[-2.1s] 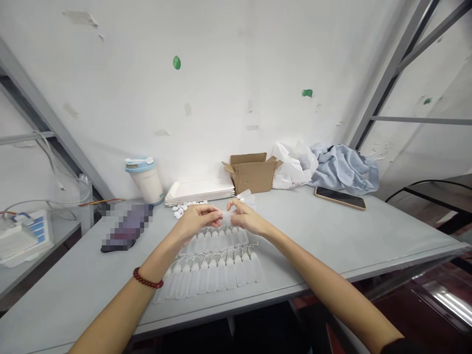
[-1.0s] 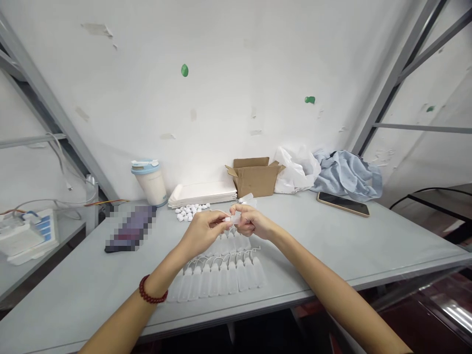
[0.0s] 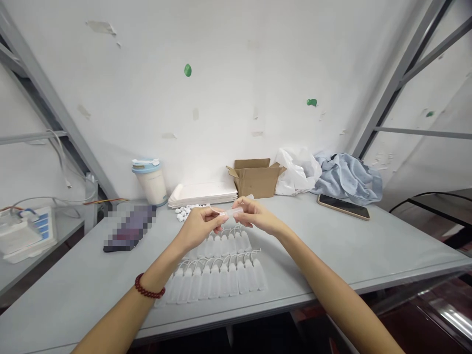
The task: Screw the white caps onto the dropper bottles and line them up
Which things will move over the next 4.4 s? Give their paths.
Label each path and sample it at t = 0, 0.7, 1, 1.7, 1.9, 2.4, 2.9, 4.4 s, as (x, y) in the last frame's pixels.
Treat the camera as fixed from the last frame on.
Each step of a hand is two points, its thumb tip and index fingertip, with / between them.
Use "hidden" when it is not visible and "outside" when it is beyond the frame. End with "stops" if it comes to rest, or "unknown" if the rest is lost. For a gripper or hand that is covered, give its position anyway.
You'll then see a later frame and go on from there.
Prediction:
translucent dropper bottle: (235, 213) (234, 215) (233, 214) (234, 216) (237, 221) (236, 220) (236, 224) (252, 213)
small white cap: (223, 215) (226, 217) (225, 217) (227, 218) (230, 225) (230, 223) (230, 228) (247, 213)
left hand: (229, 218)/(229, 217) (231, 212)/(228, 226) (229, 211)/(230, 225) (232, 217)/(229, 232) (233, 227)/(223, 243) (231, 219)/(230, 232) (235, 229)/(229, 241) (204, 211)/(206, 214)
right hand: (235, 216)/(235, 210) (234, 207)/(235, 213) (234, 207)/(235, 212) (233, 207)/(244, 218) (232, 207)/(244, 221) (234, 203)/(244, 217) (236, 208)/(245, 221) (255, 214)/(253, 212)

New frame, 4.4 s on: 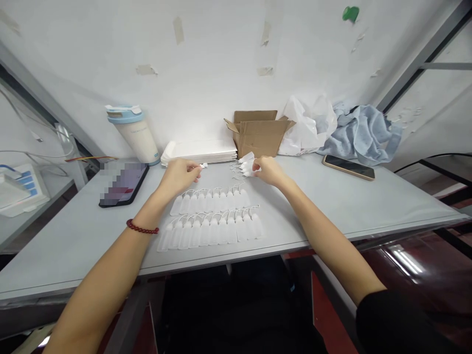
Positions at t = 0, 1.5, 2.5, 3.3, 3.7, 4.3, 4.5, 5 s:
translucent dropper bottle: (258, 226) (259, 228) (232, 170) (233, 175) stops
small white cap: (204, 165) (201, 163) (224, 157) (227, 163) (226, 166) (220, 167) stops
left hand: (200, 169)/(202, 173) (202, 163)/(201, 167) (223, 157)/(225, 165) (231, 165)/(230, 176) (227, 167)/(228, 176) (225, 167)/(227, 177) (224, 169)/(232, 175) (227, 174)/(232, 174)
right hand: (256, 174)/(253, 172) (261, 228)/(281, 238) (231, 173)/(230, 181) (234, 179)/(226, 186) (228, 176)/(228, 176) (226, 173)/(228, 183) (227, 173)/(224, 183) (228, 172)/(231, 186)

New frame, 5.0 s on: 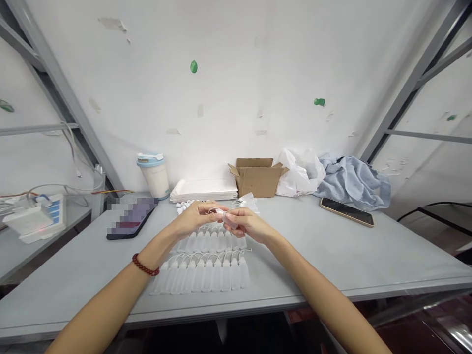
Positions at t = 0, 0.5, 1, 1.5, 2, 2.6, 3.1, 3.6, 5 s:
translucent dropper bottle: (227, 218) (229, 218) (228, 215) (231, 214) (232, 217) (230, 216) (233, 219) (249, 197) (247, 207)
small white cap: (219, 211) (221, 216) (220, 212) (224, 213) (224, 216) (224, 214) (225, 216) (242, 196) (242, 205)
left hand: (225, 216)/(230, 215) (226, 220)/(226, 217) (224, 211)/(220, 216) (229, 212)/(228, 219) (229, 214)/(221, 227) (227, 211)/(221, 226) (229, 216)/(220, 230) (204, 193)/(206, 202) (205, 206)/(209, 204)
right hand: (225, 215)/(228, 227) (226, 215)/(231, 229) (225, 213)/(232, 218) (233, 205)/(240, 218) (232, 205)/(241, 219) (230, 210)/(231, 217) (230, 207)/(240, 219) (251, 195)/(250, 193) (241, 203)/(238, 207)

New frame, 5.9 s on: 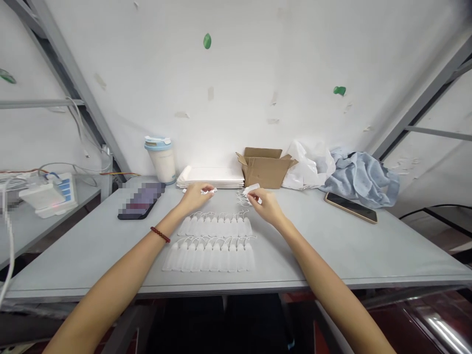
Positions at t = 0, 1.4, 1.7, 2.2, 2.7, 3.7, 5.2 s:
translucent dropper bottle: (248, 226) (252, 220) (246, 207) (238, 209) (242, 204) stops
small white cap: (213, 191) (224, 198) (230, 202) stops
left hand: (213, 193)/(215, 191) (228, 199)/(226, 196) (234, 205)/(233, 201) (235, 205)/(234, 202) (234, 204)/(232, 202) (237, 208)/(236, 204) (237, 205)/(234, 211)
right hand: (249, 195)/(248, 201) (249, 219)/(257, 224) (246, 205)/(246, 211) (237, 212)/(235, 218) (236, 208)/(241, 207) (238, 205)/(254, 217) (240, 196)/(245, 210)

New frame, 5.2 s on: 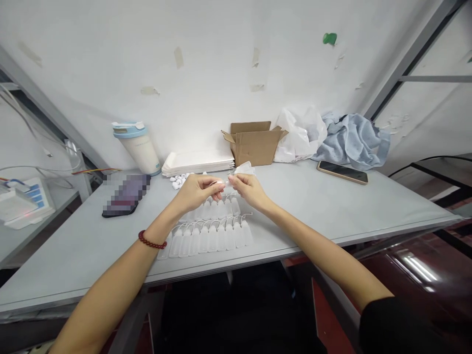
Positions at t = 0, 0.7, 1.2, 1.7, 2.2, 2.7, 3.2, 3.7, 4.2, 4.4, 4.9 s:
translucent dropper bottle: (230, 184) (229, 186) (226, 187) (230, 191) (226, 191) (240, 172) (245, 172) (245, 173) stops
translucent dropper bottle: (247, 233) (247, 233) (247, 233) (247, 233) (247, 233) (247, 233) (247, 233) (247, 233) (247, 233) (248, 234) (253, 222)
small white cap: (222, 184) (221, 183) (220, 185) (222, 189) (220, 191) (233, 172) (238, 172) (238, 173) hidden hidden hidden
small white cap: hidden hidden hidden hidden hidden hidden (194, 178) (196, 183) (204, 182) (212, 183) (212, 184)
left hand: (227, 185)/(225, 191) (225, 182)/(221, 193) (225, 181)/(215, 197) (228, 188)/(222, 197) (226, 188)/(216, 202) (212, 179)/(212, 187) (191, 185)/(195, 187) (192, 186)/(199, 182) (204, 186)/(209, 181) (213, 186)/(216, 181) (215, 188)/(218, 183)
right hand: (229, 175)/(237, 189) (228, 179)/(225, 187) (227, 182)/(224, 187) (227, 179)/(231, 193) (227, 182)/(237, 194) (241, 164)/(247, 180) (247, 172)/(242, 170) (246, 173)/(242, 171) (244, 190)/(247, 195) (244, 233)/(262, 236) (247, 226)/(264, 224)

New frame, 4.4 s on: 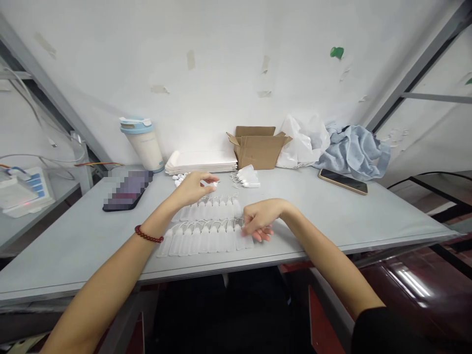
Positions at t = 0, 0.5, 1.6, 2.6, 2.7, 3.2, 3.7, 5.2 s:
translucent dropper bottle: (249, 236) (254, 224) (233, 197) (228, 190) (228, 192) (227, 187) (231, 184) (230, 189)
small white cap: (215, 184) (215, 184) (226, 184) (223, 183) (222, 183) (220, 182) (222, 182) (222, 186)
left hand: (216, 187)/(219, 182) (218, 188)/(221, 184) (229, 186)/(230, 182) (226, 189)/(229, 180) (227, 186)/(230, 182) (227, 183)/(225, 182) (229, 187)/(228, 180) (228, 188)/(225, 194)
right hand: (245, 236)/(262, 239) (248, 228)/(265, 228) (236, 201)/(230, 202) (236, 195)/(227, 194) (235, 195)/(228, 196) (231, 193)/(227, 189) (234, 179)/(234, 189) (231, 180)/(234, 191)

